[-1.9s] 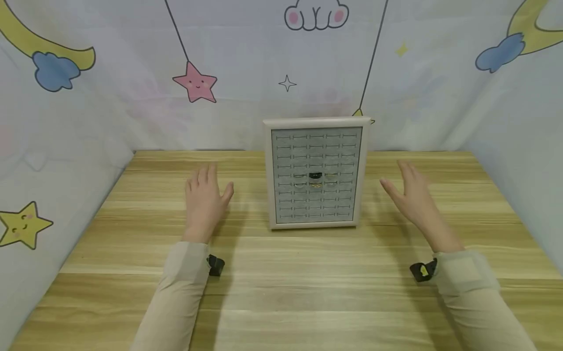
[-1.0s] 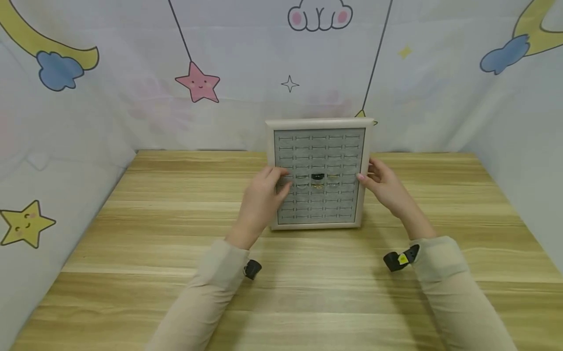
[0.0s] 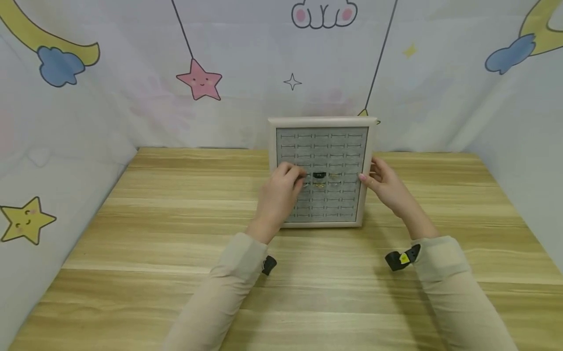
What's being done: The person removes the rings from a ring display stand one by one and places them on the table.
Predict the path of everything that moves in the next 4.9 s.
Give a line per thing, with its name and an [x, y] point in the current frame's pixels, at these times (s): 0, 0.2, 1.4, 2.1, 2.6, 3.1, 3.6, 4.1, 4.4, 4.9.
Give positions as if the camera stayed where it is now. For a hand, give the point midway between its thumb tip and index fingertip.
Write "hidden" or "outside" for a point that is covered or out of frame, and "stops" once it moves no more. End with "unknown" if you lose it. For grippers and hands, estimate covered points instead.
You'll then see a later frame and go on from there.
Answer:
thin gold ring: [305, 175] [305, 175] [266, 157] [200, 176] [194, 191] [194, 195] stops
left hand: [299, 178] [299, 178] [260, 159] [198, 173] [189, 188] [190, 192] [189, 193] [215, 171] [248, 164] [290, 182]

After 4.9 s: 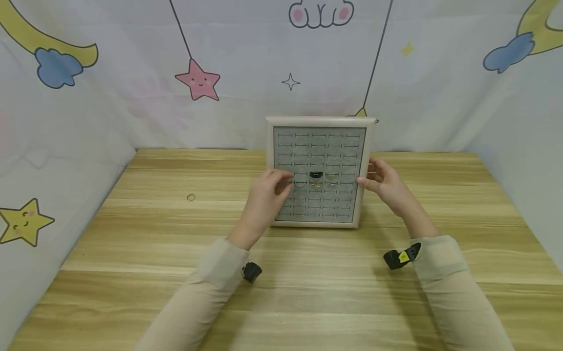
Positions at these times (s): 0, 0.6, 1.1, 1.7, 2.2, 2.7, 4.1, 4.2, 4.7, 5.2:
silver ring: [300, 185] [301, 185] [302, 186] [301, 184] [293, 174] [258, 161] [203, 198] stops
left hand: [288, 182] [294, 187] [297, 189] [295, 187] [287, 178] [254, 164] [199, 195] [199, 196] [199, 196] [207, 186]

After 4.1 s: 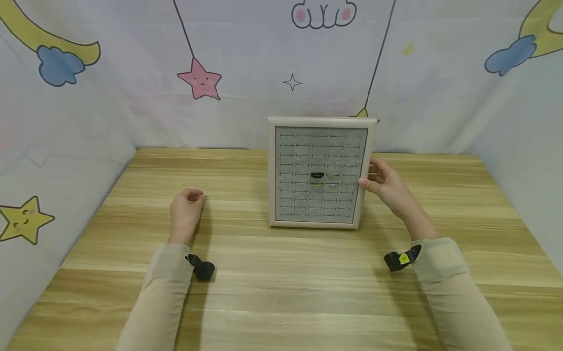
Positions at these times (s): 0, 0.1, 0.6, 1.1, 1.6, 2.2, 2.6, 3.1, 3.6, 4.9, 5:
left hand: [200, 194] [200, 195] [199, 195] [208, 185] [240, 161] [297, 172] [310, 178] stops

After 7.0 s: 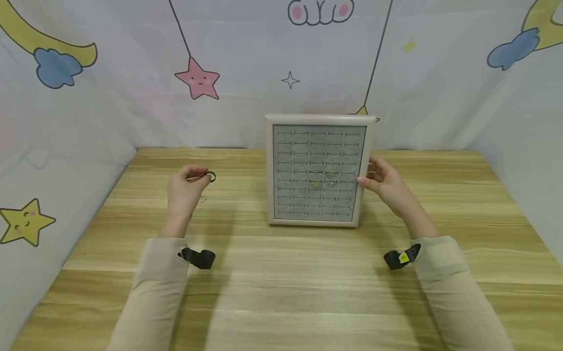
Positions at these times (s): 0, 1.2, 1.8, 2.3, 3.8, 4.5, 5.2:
wide black ring: [210, 176] [179, 205] [181, 205] hidden [180, 206] stops
left hand: [206, 173] [175, 201] [175, 197] [187, 179] [302, 185] [312, 187] [311, 187]

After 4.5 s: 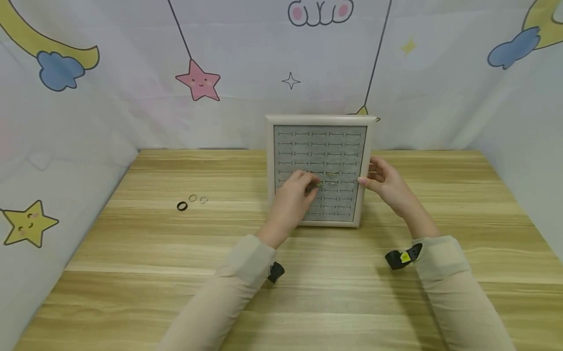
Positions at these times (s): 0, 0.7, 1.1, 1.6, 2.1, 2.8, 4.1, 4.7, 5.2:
gold ring with ornament: [319, 183] [321, 183] [319, 184] [305, 175] [257, 163] [181, 174] [158, 213] stops
left hand: [314, 186] [313, 187] [311, 185] [300, 177] [252, 165] [175, 171] [154, 210] [154, 209] [164, 182]

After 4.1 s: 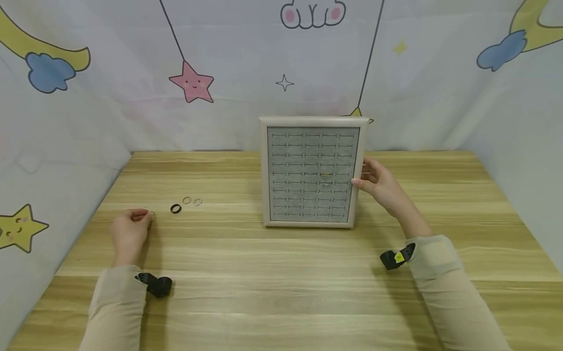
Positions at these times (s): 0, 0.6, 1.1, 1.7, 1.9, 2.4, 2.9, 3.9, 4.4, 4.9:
left hand: [147, 213] [147, 212] [157, 184] [217, 149] [245, 151] [298, 174] [317, 178] [320, 180] [319, 178] [312, 175]

